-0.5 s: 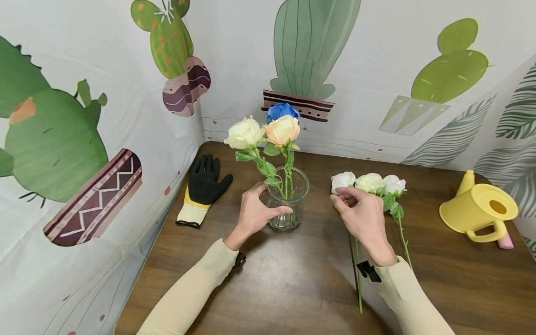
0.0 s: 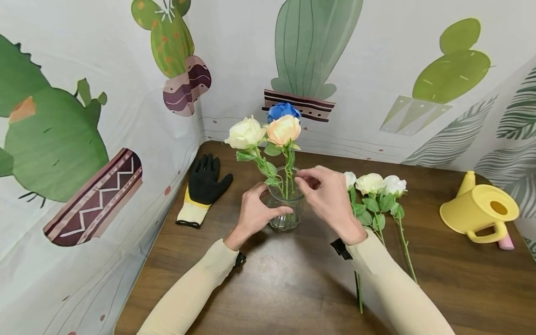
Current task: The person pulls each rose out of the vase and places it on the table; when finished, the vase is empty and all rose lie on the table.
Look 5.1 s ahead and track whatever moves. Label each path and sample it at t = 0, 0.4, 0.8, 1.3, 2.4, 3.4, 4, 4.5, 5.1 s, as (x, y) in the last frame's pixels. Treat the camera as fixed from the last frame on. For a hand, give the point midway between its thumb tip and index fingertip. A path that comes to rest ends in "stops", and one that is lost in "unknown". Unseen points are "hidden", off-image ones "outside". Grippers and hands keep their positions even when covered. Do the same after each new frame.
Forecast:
cream rose: (245, 134) (245, 134) (245, 134) (246, 134) (261, 115) (333, 86) (351, 88) (378, 87) (393, 93)
right hand: (298, 178) (280, 165) (283, 165) (269, 164) (278, 154) (320, 143) (333, 146) (350, 145) (361, 149)

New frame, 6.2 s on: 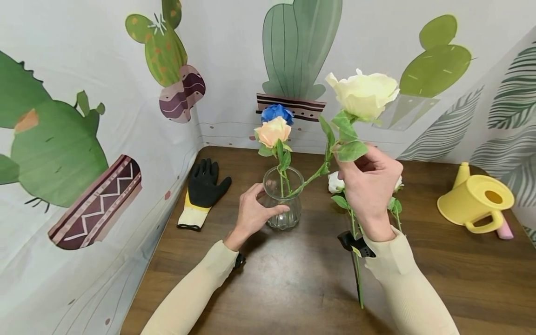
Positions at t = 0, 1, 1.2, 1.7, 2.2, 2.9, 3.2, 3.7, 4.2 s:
cream rose: (364, 98) (409, 99) (436, 91) (485, 66) (379, 113) (328, 170) (324, 176) (320, 183) (316, 183)
right hand: (339, 149) (365, 148) (382, 140) (426, 131) (372, 160) (341, 195) (337, 200) (334, 207) (327, 182)

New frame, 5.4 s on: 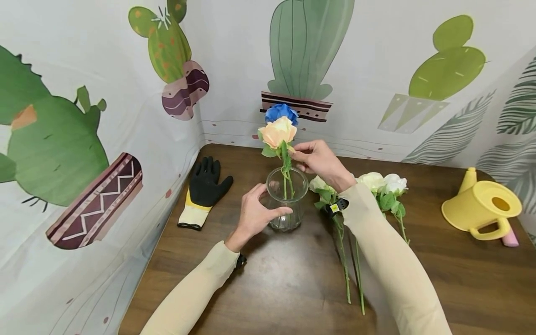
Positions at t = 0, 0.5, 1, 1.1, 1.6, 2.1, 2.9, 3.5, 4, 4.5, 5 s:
blue rose: (281, 113) (289, 121) (313, 113) (318, 111) (313, 129) (336, 117) (466, 73) (407, 110) (341, 156) (317, 170) (308, 176)
right hand: (288, 153) (296, 158) (296, 148) (296, 144) (293, 148) (305, 130) (395, 84) (366, 140) (329, 180) (317, 194) (315, 203)

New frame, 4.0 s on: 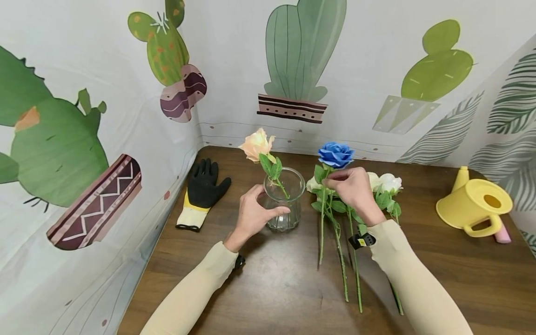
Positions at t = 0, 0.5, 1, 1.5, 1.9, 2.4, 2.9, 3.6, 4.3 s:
blue rose: (336, 155) (313, 170) (304, 176) (299, 177) stops
peach rose: (257, 145) (257, 145) (257, 145) (257, 145) (257, 145) (257, 145) (254, 148) (252, 145) (283, 118)
right hand: (325, 180) (314, 194) (312, 203) (317, 182) (299, 170) (281, 184) (274, 185) (280, 177) (298, 164)

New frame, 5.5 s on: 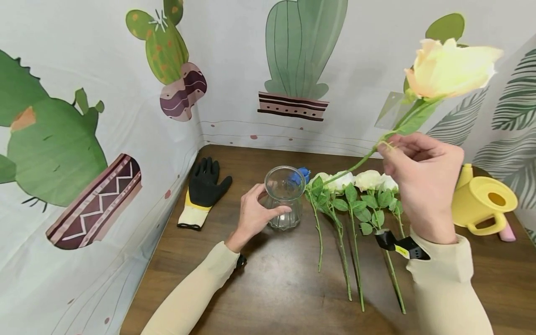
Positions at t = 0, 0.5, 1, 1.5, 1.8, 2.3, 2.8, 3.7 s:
peach rose: (450, 71) (454, 112) (430, 162) (425, 182) (421, 188) (414, 195) stops
right hand: (385, 144) (415, 173) (416, 203) (414, 215) (412, 219) (409, 223) (406, 223) (407, 217)

